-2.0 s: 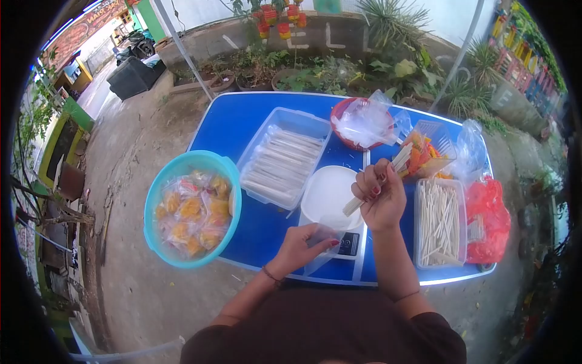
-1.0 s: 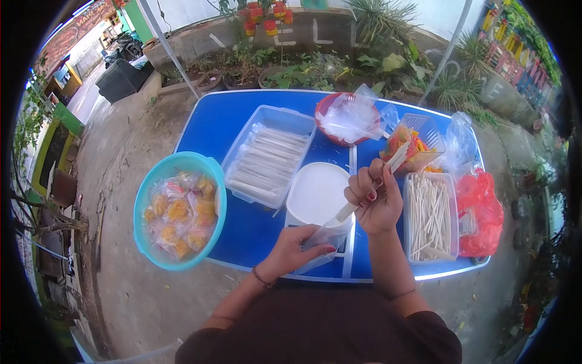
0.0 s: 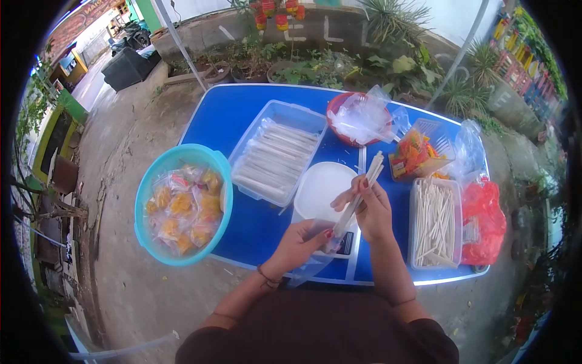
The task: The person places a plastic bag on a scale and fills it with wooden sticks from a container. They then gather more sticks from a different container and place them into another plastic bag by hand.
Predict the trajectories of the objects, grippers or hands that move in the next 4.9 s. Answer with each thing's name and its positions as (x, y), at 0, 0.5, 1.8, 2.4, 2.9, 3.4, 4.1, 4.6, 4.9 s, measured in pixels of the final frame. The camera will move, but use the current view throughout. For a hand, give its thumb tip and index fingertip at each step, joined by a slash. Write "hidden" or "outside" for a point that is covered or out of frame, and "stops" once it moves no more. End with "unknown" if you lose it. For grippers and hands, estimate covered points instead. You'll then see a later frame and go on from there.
bundle of wooden sticks: (358, 197) (342, 203) (308, 218) (300, 225) (292, 200) (312, 207) (320, 219) (315, 222) (321, 225)
small clear plastic bag: (318, 253) (312, 246) (303, 221) (296, 227) (284, 205) (304, 209) (310, 225) stops
left hand: (330, 232)/(337, 227) (322, 229)/(326, 224) (303, 225)/(307, 216) (302, 232)/(304, 221) (285, 213)/(288, 200) (286, 195)/(299, 185) (308, 209)/(308, 198) (299, 195)/(285, 170) (296, 193)/(289, 170)
right hand: (365, 180)/(355, 194) (347, 187)/(329, 201) (313, 233)/(305, 204) (318, 214)/(310, 209) (306, 235)/(305, 222) (318, 247)/(322, 228) (317, 243)/(315, 237) (322, 247)/(317, 240) (328, 247)/(324, 240)

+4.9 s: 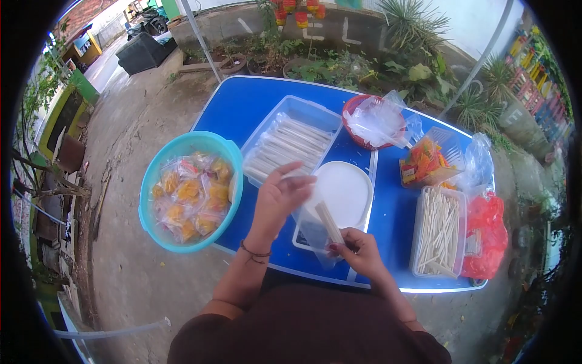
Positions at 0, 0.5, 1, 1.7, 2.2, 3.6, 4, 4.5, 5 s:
bundle of wooden sticks: (329, 224) (338, 211) (321, 210) (304, 198) (313, 206) (308, 200) (307, 182) (295, 109) (305, 121)
small clear plastic bag: (319, 225) (329, 219) (311, 213) (296, 200) (302, 204) (307, 199) (305, 180) (294, 109) (305, 121)
left hand: (309, 189)/(303, 165) (328, 215)/(330, 207) (297, 194)/(304, 190) (299, 202)/(305, 193) (300, 199)/(306, 189) (309, 203)/(312, 199) (301, 181)/(300, 171) (293, 108)/(292, 103) (298, 130)/(298, 114)
right hand: (334, 246)/(331, 239) (341, 236)/(338, 230) (335, 235)/(328, 209) (330, 228)/(315, 206) (328, 237)/(324, 218) (329, 232)/(325, 221) (329, 209)/(325, 197) (317, 137)/(313, 131) (320, 128)/(320, 126)

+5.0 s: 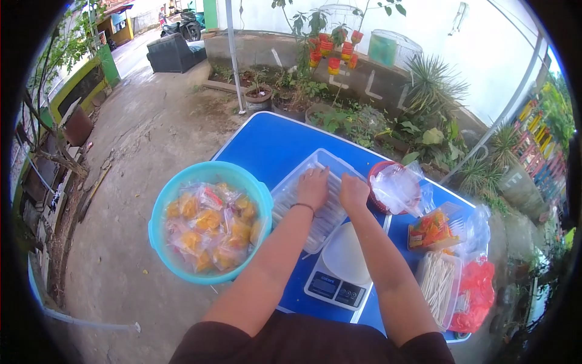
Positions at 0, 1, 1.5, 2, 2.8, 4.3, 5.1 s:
handful of loose wooden sticks: hidden hidden hidden hidden hidden (445, 285) (440, 303)
left hand: (324, 184)/(327, 168) (331, 186)/(329, 173) (331, 188)/(333, 176) (372, 195)/(379, 182) (420, 291)/(429, 284) (439, 287)/(443, 279) (440, 298)/(442, 297)
right hand: (346, 186)/(346, 184) (341, 188)/(342, 190) (341, 184)/(342, 181) (393, 225)/(391, 218) (427, 298)/(437, 295) (439, 292)/(443, 291) (437, 313)/(444, 310)

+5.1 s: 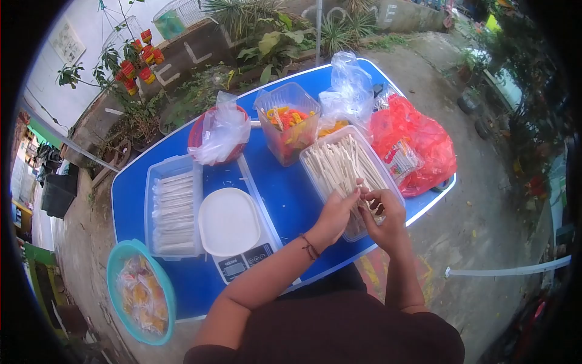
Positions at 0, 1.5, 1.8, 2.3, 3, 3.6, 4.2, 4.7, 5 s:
handful of loose wooden sticks: (358, 194) (195, 205) (196, 210) (210, 215) (212, 219) (206, 221) (215, 245) (219, 251) (216, 250)
left hand: (356, 188)/(361, 183) (183, 197)/(200, 216) (185, 204)/(196, 217) (216, 201)/(215, 208) (220, 207)/(220, 210) (188, 199)/(203, 207) (211, 236)/(220, 226) (211, 239)/(224, 226) (210, 245)/(218, 229)
right hand: (364, 208)/(370, 199) (232, 234)/(231, 224) (228, 234)/(226, 225) (234, 235)/(231, 223) (235, 232)/(229, 219) (227, 242)/(233, 240) (231, 254)/(237, 249) (224, 257)/(228, 250) (224, 250)/(229, 249)

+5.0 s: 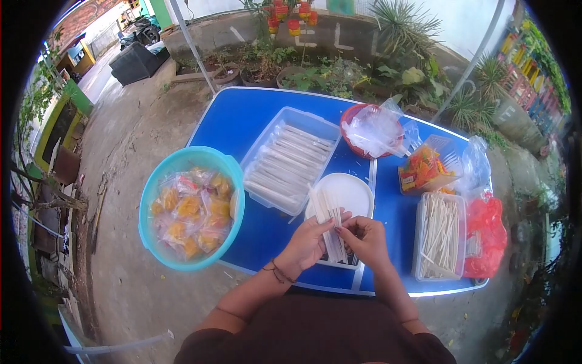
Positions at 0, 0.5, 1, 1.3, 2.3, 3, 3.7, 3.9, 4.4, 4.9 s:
handful of loose wooden sticks: (329, 225) (336, 224) (334, 228) (331, 226) (315, 224) (323, 223) (314, 219) (318, 219) (319, 221) (325, 224)
left hand: (332, 218)/(342, 209) (341, 217)/(350, 211) (339, 221)/(347, 215) (334, 220)/(339, 212) (317, 215)/(326, 207) (331, 219)/(336, 209) (318, 212)/(326, 202) (324, 213)/(330, 202) (322, 220)/(328, 209) (326, 223)/(334, 211)
right hand: (338, 229)/(341, 231) (345, 227)/(345, 229) (346, 225)/(347, 229) (344, 225)/(345, 229) (349, 223)/(349, 222) (347, 224)/(347, 227) (338, 254)/(348, 242) (333, 257)/(343, 247) (336, 253)/(346, 249) (336, 241)/(338, 239)

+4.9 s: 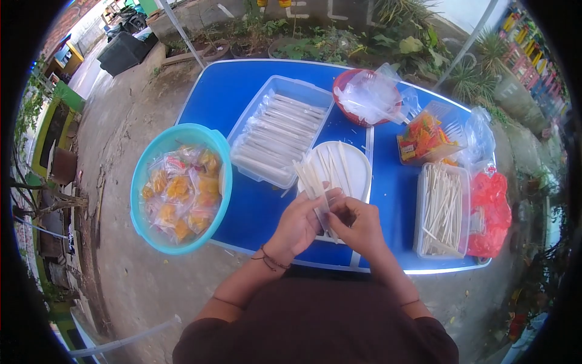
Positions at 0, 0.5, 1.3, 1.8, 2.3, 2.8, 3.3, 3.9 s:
left hand: (318, 196)/(328, 183) (322, 200)/(328, 188) (328, 205)/(331, 189) (318, 201)/(317, 185) (315, 200)/(319, 183) (321, 202)/(326, 186) (316, 195)/(323, 180) (323, 198)/(325, 180)
right hand: (330, 215)/(332, 213) (328, 216)/(331, 214) (337, 210)/(336, 211) (351, 196)/(349, 200) (335, 204)/(339, 197) (337, 209)/(339, 210) (326, 218)/(334, 215) (335, 213)/(338, 211)

